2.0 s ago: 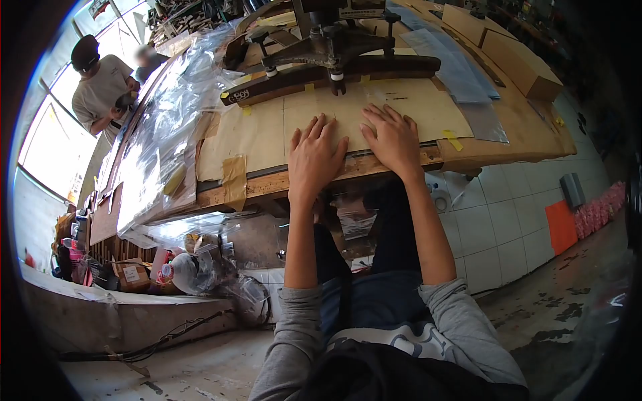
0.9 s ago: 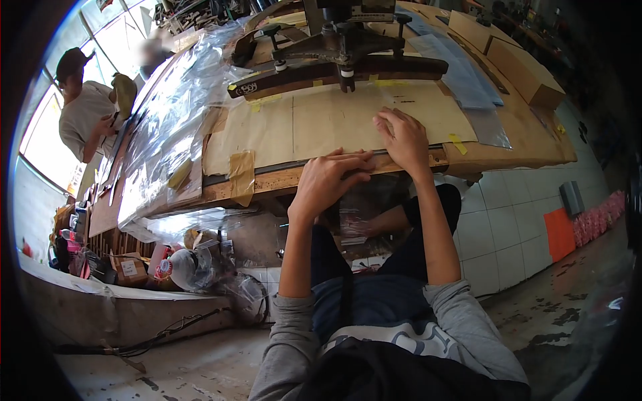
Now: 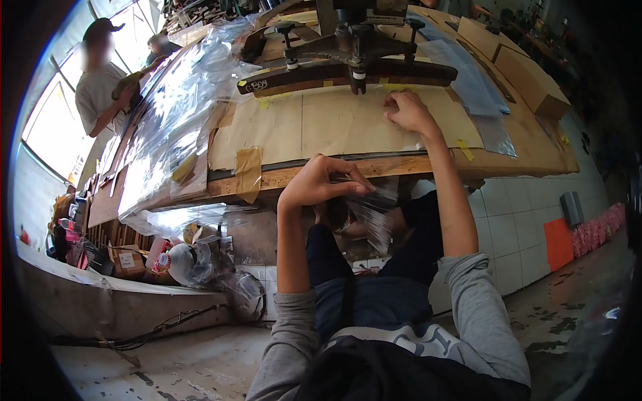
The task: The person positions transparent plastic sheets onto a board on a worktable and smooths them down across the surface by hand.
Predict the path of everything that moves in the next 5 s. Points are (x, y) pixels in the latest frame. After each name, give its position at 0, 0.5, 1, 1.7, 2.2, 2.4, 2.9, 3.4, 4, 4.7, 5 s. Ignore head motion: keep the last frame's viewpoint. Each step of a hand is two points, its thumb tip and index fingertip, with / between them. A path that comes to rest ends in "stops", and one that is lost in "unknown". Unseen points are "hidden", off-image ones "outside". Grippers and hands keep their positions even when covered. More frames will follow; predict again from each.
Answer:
left hand: (364, 191)/(364, 189) (364, 191)/(364, 187) (364, 191)/(361, 189) (363, 193)/(363, 189) (363, 194)/(364, 190) (363, 195)/(365, 189) (364, 178)/(369, 163) (362, 155)/(358, 140) (359, 140)/(351, 119) stops
right hand: (385, 113)/(388, 101) (386, 116)/(389, 105) (388, 114)/(393, 106) (388, 115)/(394, 107) (391, 121)/(384, 108) (385, 143)/(389, 127) (375, 118)/(375, 105) (370, 104)/(369, 101) (377, 108)/(382, 109) (375, 113)/(378, 103) (375, 111)/(378, 101)

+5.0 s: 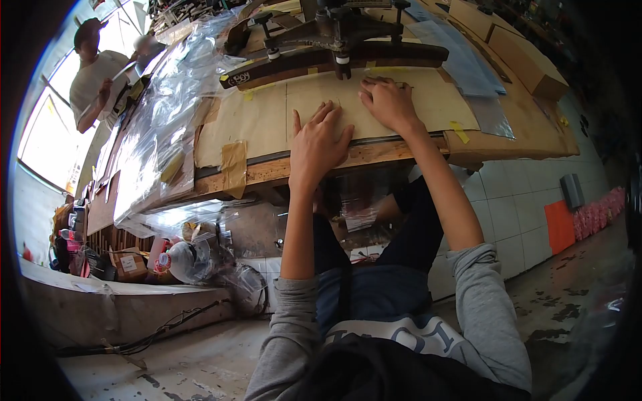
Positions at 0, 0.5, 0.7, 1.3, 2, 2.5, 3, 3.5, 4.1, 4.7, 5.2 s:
right hand: (362, 96)/(365, 85) (363, 95)/(365, 86) (363, 95)/(365, 86) (364, 96)/(366, 86) (364, 97)/(366, 87) (364, 97)/(366, 88) (364, 96)/(365, 88) (365, 94)/(366, 86) (379, 105)/(381, 102) unknown

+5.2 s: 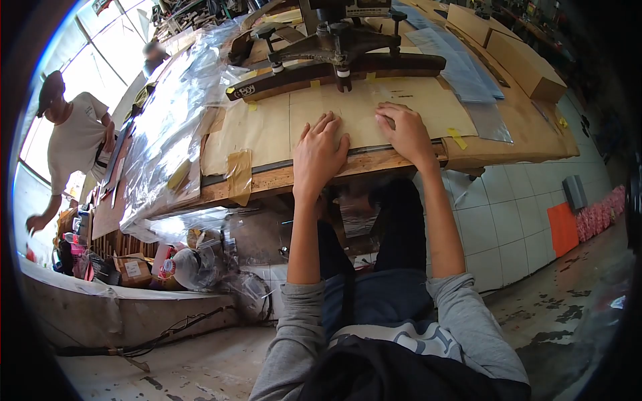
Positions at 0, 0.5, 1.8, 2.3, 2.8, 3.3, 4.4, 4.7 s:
long transparent plastic sheet: (362, 153) (362, 154) (367, 173) (361, 190) (350, 198) (329, 191) (176, 140) (180, 130)
right hand: (378, 116)/(380, 112) (378, 116)/(380, 111) (383, 112)/(382, 106) (382, 122)/(384, 113) (399, 123)/(394, 127) (379, 122)/(375, 122) (265, 220)/(250, 205) (393, 250)/(365, 229)

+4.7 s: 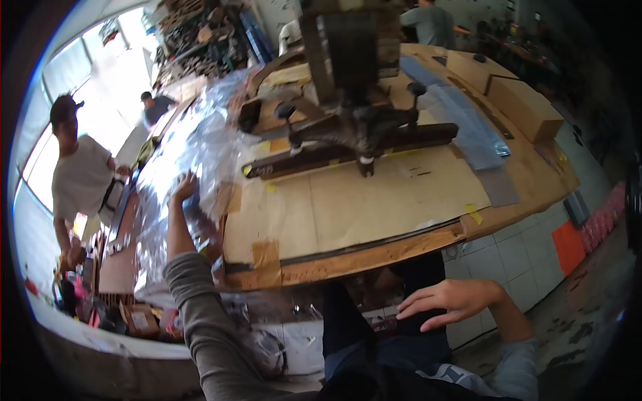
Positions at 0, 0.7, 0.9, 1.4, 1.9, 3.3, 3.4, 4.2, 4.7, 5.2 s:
thin stack of translucent plastic strips: (492, 170) (488, 171) (487, 166) (518, 95) (508, 126) (491, 190) (486, 185) (471, 181) (474, 179) (525, 180)
left hand: (194, 183)/(194, 174) (199, 166)/(196, 162) (215, 216)/(212, 187) (317, 284)/(322, 254) (495, 250)/(514, 229) (453, 239)/(460, 235) (449, 234)/(454, 228) (449, 246)/(440, 228) (449, 251)/(445, 245) (456, 255)/(452, 256)
right hand: (424, 334)/(399, 319) (466, 146)/(482, 133) (465, 150)/(485, 134) (532, 98)/(532, 95) (501, 17)/(506, 17) (482, 218)/(507, 193) (462, 242)/(481, 203) (448, 265)/(452, 221) (450, 248)/(457, 223) (591, 210)/(587, 206)

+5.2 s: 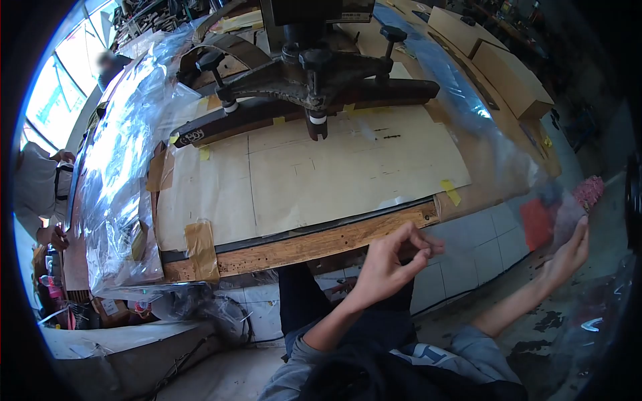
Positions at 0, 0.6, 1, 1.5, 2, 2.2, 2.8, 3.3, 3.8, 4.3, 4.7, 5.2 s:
thin stack of translucent plastic strips: (512, 160) (517, 122) (497, 122) (501, 130) (492, 110) (492, 103) (495, 139) stops
long transparent plastic sheet: (446, 206) (304, 160) (265, 165) (308, 180) (314, 168) (310, 176) (306, 187) (346, 188) (351, 187) (347, 194) (336, 200) (338, 221)
left hand: (428, 251)/(423, 251) (190, 242)/(181, 237) (137, 297)/(128, 270) (195, 340)/(171, 280) (180, 329)/(166, 285) (167, 335)/(156, 311) (198, 339)/(193, 332) (367, 281)/(367, 264) (331, 295)/(331, 289) (326, 237)/(330, 217) (333, 223)/(324, 197) (326, 218)/(317, 199)
right hand: (583, 219)/(578, 210) (572, 217)/(570, 215) (558, 226)/(557, 227) (560, 172)/(564, 168) (466, 98)/(472, 89) (459, 75)/(470, 72) (419, 79)/(416, 65) (348, 262)/(363, 204) (333, 261)/(357, 207) (333, 262)/(353, 208) (331, 246)/(348, 199) (331, 240)/(342, 196)

